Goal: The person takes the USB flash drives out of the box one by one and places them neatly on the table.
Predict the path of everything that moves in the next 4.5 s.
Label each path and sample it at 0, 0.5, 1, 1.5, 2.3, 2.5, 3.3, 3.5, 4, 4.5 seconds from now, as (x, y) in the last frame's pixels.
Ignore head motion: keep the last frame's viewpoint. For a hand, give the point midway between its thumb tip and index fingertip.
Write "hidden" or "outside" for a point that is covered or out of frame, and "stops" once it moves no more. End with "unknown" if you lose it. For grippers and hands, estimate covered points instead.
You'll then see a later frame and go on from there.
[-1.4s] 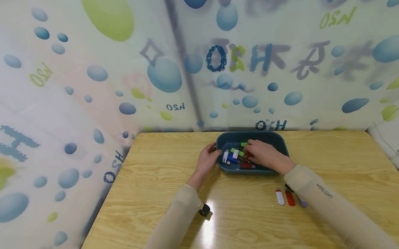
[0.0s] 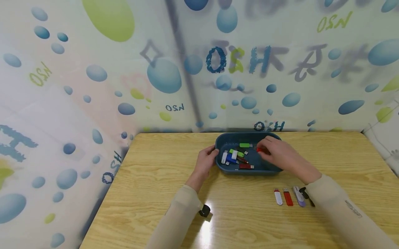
bright red USB flash drive: (261, 149) (277, 152) (298, 161) (313, 169) (326, 185) (326, 186) (324, 198) stops
right hand: (256, 152) (270, 156) (291, 163) (307, 173) (319, 187) (319, 188) (319, 195) (319, 195) (318, 194) (320, 179)

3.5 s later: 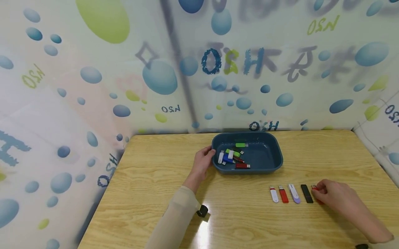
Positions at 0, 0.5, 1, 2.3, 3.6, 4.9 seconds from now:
black USB flash drive: (239, 160) (239, 160) (239, 160) (239, 160) (239, 160) (250, 163)
right hand: (313, 192) (312, 190) (314, 176) (249, 153) (239, 166) (247, 160)

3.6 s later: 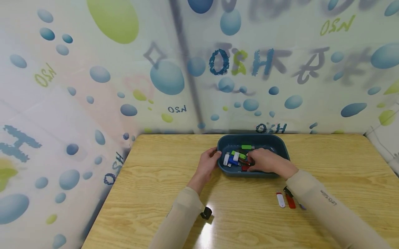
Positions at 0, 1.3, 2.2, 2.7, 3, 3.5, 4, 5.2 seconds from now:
black USB flash drive: (246, 162) (256, 166) (258, 162) (257, 163) (257, 163) (257, 164) (259, 162) (288, 159)
right hand: (245, 168) (253, 163) (253, 167) (253, 168) (252, 169) (252, 168) (252, 166) (279, 161)

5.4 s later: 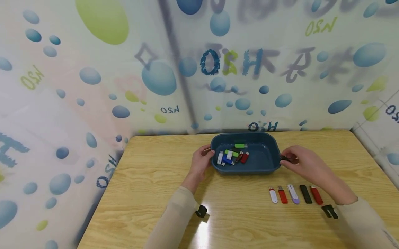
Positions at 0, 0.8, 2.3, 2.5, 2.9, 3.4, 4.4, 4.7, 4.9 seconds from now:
black USB flash drive: (287, 159) (320, 170) (327, 193) stops
right hand: (278, 161) (311, 172) (321, 191) (322, 192) (322, 192) (325, 176) (274, 156) (261, 154) (255, 153)

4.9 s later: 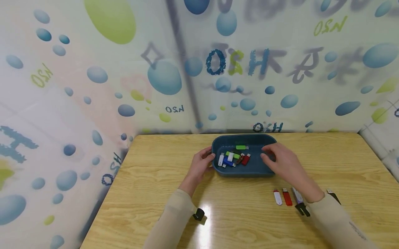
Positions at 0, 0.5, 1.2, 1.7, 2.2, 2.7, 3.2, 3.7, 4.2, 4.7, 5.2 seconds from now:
dark red USB flash drive: (246, 160) (246, 160) (245, 160) (246, 157) (244, 157) (245, 157) (248, 156) (256, 150) (269, 148) (289, 149) (311, 157)
right hand: (260, 154) (249, 153) (248, 160) (244, 161) (244, 160) (245, 160) (248, 159) (251, 153) (261, 151) (281, 151) (303, 159)

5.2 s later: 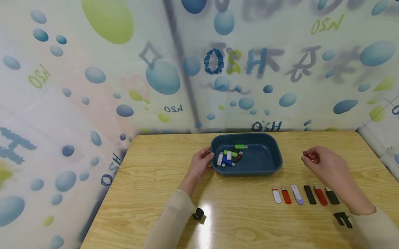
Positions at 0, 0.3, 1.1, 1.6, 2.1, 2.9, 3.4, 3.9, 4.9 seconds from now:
dark red USB flash drive: (309, 156) (321, 162) (345, 179) (348, 188) (346, 191) (345, 192) (345, 193) (345, 196) (345, 196)
right hand: (301, 158) (312, 164) (338, 180) (342, 187) (340, 192) (340, 195) (339, 193) (340, 189) (271, 150)

